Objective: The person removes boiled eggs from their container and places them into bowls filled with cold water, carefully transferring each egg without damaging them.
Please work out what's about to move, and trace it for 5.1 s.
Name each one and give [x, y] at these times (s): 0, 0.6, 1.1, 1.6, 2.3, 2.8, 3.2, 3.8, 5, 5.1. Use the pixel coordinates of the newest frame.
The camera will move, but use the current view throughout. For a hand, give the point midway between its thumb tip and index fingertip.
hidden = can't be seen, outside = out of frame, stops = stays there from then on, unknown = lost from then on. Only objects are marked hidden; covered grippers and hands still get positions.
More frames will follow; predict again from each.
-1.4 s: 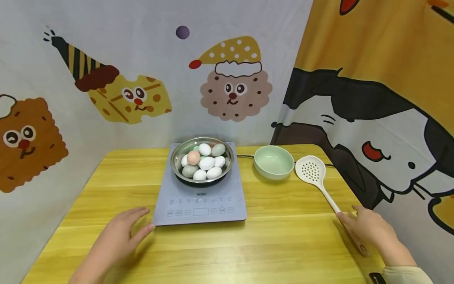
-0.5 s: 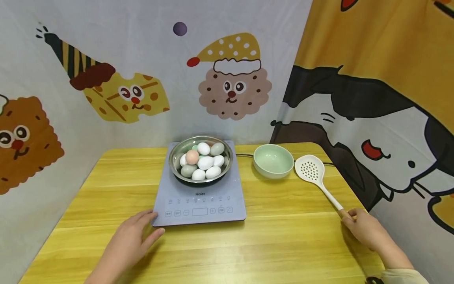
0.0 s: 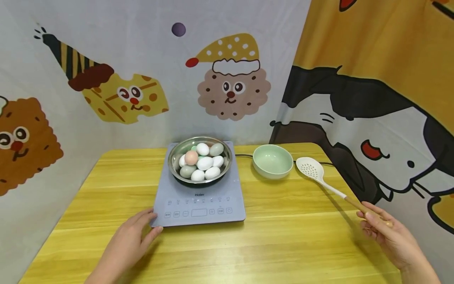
white slotted spoon with wooden handle: [331, 189] [342, 183] [287, 148] [238, 152] [236, 154] [237, 155] [234, 149] [235, 155] [301, 159] [301, 158]
white egg: [204, 163] [204, 163] [204, 163] [204, 163] [202, 165] [202, 173] [201, 173] [198, 170] [265, 160] [264, 161]
left hand: [159, 222] [158, 219] [160, 212] stops
right hand: [365, 207] [378, 189] [317, 153] [261, 162] [261, 165] [265, 158] [263, 144] [261, 140] [325, 155] [323, 156]

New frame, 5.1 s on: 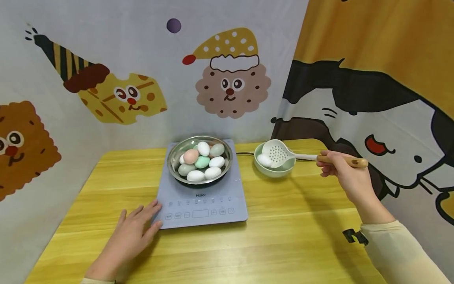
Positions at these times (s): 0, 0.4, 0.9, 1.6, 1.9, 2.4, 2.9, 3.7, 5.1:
white slotted spoon with wooden handle: [302, 157] [298, 154] [283, 143] [217, 154] [222, 158] [238, 157] [236, 157] [288, 150] [299, 160]
pinkish-brown egg: [191, 156] [191, 156] [191, 156] [191, 160] [197, 167] [202, 171] [203, 172] [246, 148] [267, 164]
right hand: [325, 154] [312, 168] [302, 158] [234, 167] [245, 169] [268, 163] [264, 145] [318, 142] [316, 169]

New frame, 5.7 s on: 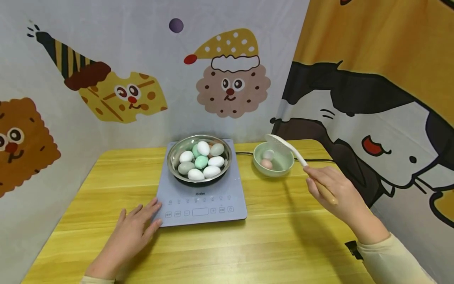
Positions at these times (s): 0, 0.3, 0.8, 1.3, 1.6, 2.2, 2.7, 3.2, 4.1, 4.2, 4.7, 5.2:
white slotted spoon with wooden handle: [298, 156] [294, 150] [237, 136] [225, 141] [227, 143] [219, 149] [219, 159] [220, 154] [222, 163] [227, 160] [293, 155] [303, 160]
white egg: [204, 148] [204, 148] [204, 148] [204, 148] [198, 150] [188, 155] [185, 163] [182, 167] [184, 163] [187, 161] [254, 148] [267, 151]
right hand: [310, 175] [310, 167] [256, 149] [239, 152] [242, 158] [234, 162] [238, 174] [242, 159] [250, 154] [258, 153] [320, 153] [327, 159]

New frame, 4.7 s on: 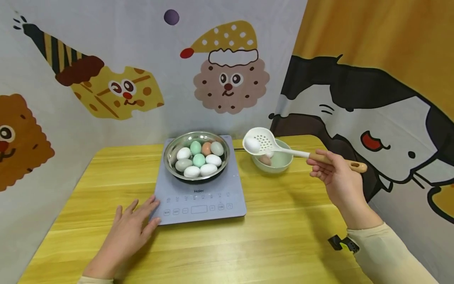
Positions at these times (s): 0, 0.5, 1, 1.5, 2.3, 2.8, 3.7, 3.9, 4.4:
white slotted spoon with wooden handle: [292, 152] [302, 156] [298, 152] [300, 149] [228, 154] [221, 157] [218, 151] [219, 152] [223, 159]
white egg: [253, 145] [266, 148] [261, 154] [268, 161] stops
right hand: [320, 150] [327, 156] [316, 156] [322, 155] [253, 164] [242, 169] [238, 153] [242, 156] [250, 154]

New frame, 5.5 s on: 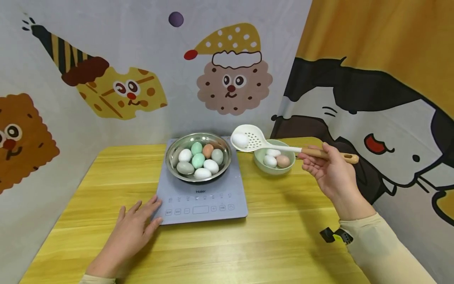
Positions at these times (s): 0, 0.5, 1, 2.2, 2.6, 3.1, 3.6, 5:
white slotted spoon with wooden handle: [282, 148] [307, 159] [301, 157] [296, 148] [236, 153] [230, 158] stops
white egg: [240, 140] [270, 151] [265, 157] [274, 161] stops
right hand: [315, 143] [337, 156] [324, 159] [323, 153] [266, 164] [251, 169] [251, 163] [253, 160]

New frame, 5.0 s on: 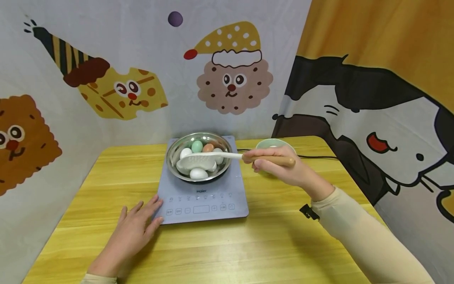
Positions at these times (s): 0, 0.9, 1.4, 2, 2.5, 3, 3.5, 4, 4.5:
white slotted spoon with wooden handle: [227, 155] [232, 154] [238, 151] [306, 147] [302, 149] [310, 136] [240, 149] [229, 156] [229, 157]
white egg: [199, 174] [196, 172] [198, 156] [265, 144] [268, 150] [263, 153] [263, 153] [263, 153] hidden
white egg: [212, 166] [212, 166] [212, 166] [212, 166] [212, 166] [212, 166] [212, 166] [207, 171] [199, 172]
right hand: [252, 159] [260, 145] [269, 141] [337, 142] [327, 146] [334, 140] [262, 160] [251, 166] [255, 160]

